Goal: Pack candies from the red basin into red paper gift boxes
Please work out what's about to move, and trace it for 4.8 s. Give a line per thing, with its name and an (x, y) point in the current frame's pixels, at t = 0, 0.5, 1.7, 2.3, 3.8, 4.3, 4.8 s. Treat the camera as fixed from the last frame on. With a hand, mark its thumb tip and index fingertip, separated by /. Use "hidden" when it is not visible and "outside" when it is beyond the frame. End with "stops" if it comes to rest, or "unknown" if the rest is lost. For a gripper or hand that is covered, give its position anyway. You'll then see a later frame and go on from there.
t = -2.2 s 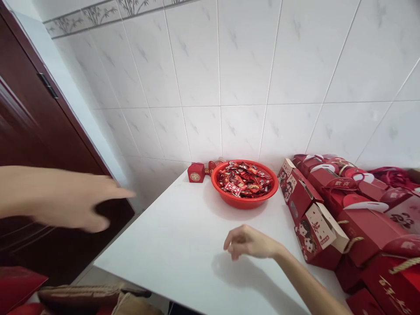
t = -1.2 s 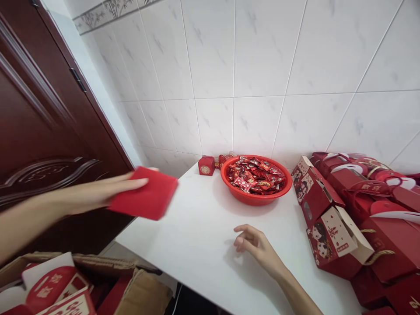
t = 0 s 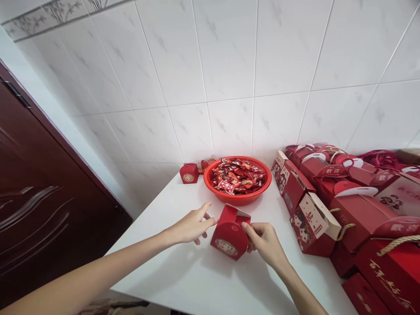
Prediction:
red paper gift box: (231, 233) (224, 252) (226, 230) (233, 228) (237, 223) stops
left hand: (220, 220)/(212, 204) (231, 222)/(228, 207) (227, 227)/(233, 210) (219, 217)/(230, 201) (227, 186)/(229, 185) (235, 188)/(235, 172) (228, 171)/(228, 172)
right hand: (241, 221)/(250, 244) (230, 244)/(230, 251) (239, 228)/(244, 232) (248, 215)/(242, 212) (252, 170)/(251, 172) (243, 170)/(242, 171) (238, 180)/(238, 169)

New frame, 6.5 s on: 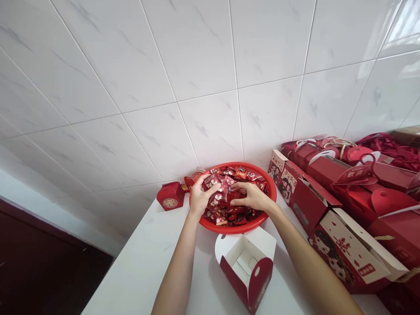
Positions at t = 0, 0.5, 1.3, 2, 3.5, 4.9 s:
handful of red wrapped candies: hidden hidden hidden (240, 182) (251, 176) (249, 181)
right hand: (231, 202)/(229, 191) (231, 200)/(229, 197) (243, 176)/(247, 178) (237, 186)/(245, 181) (250, 179)/(251, 173) (246, 180)/(248, 182)

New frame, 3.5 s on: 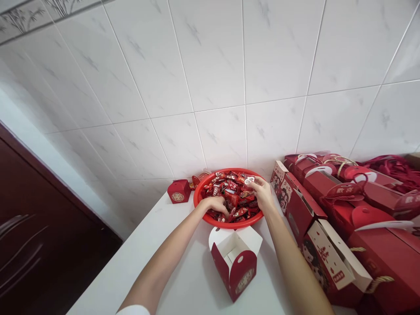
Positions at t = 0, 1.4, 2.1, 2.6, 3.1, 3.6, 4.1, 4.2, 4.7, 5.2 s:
handful of red wrapped candies: (249, 181) (246, 185) (250, 184) (249, 183) (247, 183) (248, 183) (247, 184) (247, 183) (245, 184) (239, 185)
left hand: (227, 218)/(223, 214) (229, 181)/(224, 175) (226, 184)/(225, 172) (225, 180)/(218, 169) (227, 182)/(219, 170) (219, 194)/(222, 183) (222, 209)/(237, 200) (223, 209)/(237, 201) (227, 206)/(225, 205) (235, 186)/(231, 183)
right hand: (247, 184)/(249, 179) (243, 184)/(245, 186) (246, 181)/(247, 182) (244, 184)/(246, 182) (243, 184)/(244, 183) (243, 185)/(246, 184) (243, 185)/(245, 184) (242, 185)/(245, 184) (241, 184)/(243, 185) (235, 189)/(235, 185)

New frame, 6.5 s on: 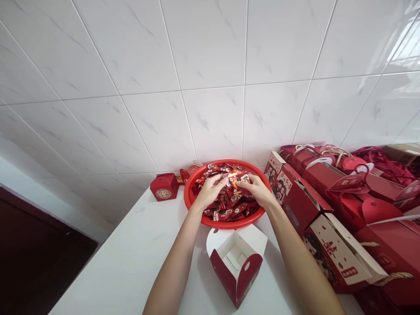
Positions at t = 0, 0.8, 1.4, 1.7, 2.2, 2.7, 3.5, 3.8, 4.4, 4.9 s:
handful of red wrapped candies: (241, 179) (241, 182) (246, 178) stops
left hand: (230, 178)/(232, 179) (229, 187)/(230, 180) (212, 211)/(219, 203) (214, 197)/(218, 193) (211, 182)/(215, 176) (201, 199)/(211, 198) (211, 187)/(210, 188) (215, 188)/(215, 187) (218, 194)/(217, 189) (216, 198)/(219, 192)
right hand: (235, 182)/(236, 182) (234, 184)/(233, 182) (239, 176)/(240, 177) (240, 175)/(240, 176) (240, 175)/(241, 176) (241, 175)/(241, 175) (240, 175)/(241, 175) (249, 170)/(250, 170) (247, 172)/(250, 171) (245, 173)/(247, 174)

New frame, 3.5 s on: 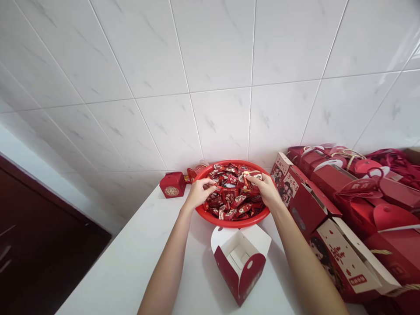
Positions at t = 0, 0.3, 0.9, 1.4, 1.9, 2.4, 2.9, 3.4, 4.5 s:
handful of red wrapped candies: (251, 178) (254, 174) (254, 176) (253, 177) (253, 181) (255, 179) (254, 182) (269, 185) (273, 196)
left hand: (217, 186)/(216, 187) (220, 187)/(220, 186) (223, 193)/(222, 188) (221, 196)/(224, 191) (212, 195)/(219, 193) (216, 199)/(223, 198) (224, 208)/(221, 205) (221, 208)/(220, 209) (218, 191)/(221, 182)
right hand: (245, 175)/(246, 175) (254, 171)/(255, 171) (252, 172)/(255, 172) (250, 173)/(252, 174) (249, 175)/(250, 176) (250, 174)/(251, 174) (250, 176)/(254, 178) (270, 182)/(270, 179) (269, 191)/(266, 186)

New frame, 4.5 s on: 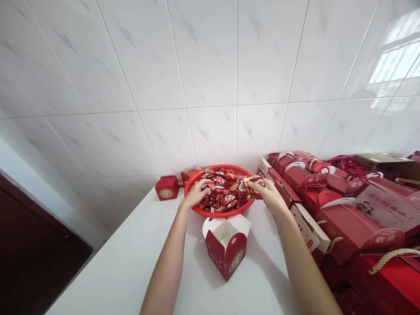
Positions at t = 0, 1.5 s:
handful of red wrapped candies: (251, 186) (259, 178)
left hand: (211, 188)/(213, 181) (206, 180)/(213, 179)
right hand: (247, 181)/(246, 179) (257, 174)/(253, 174)

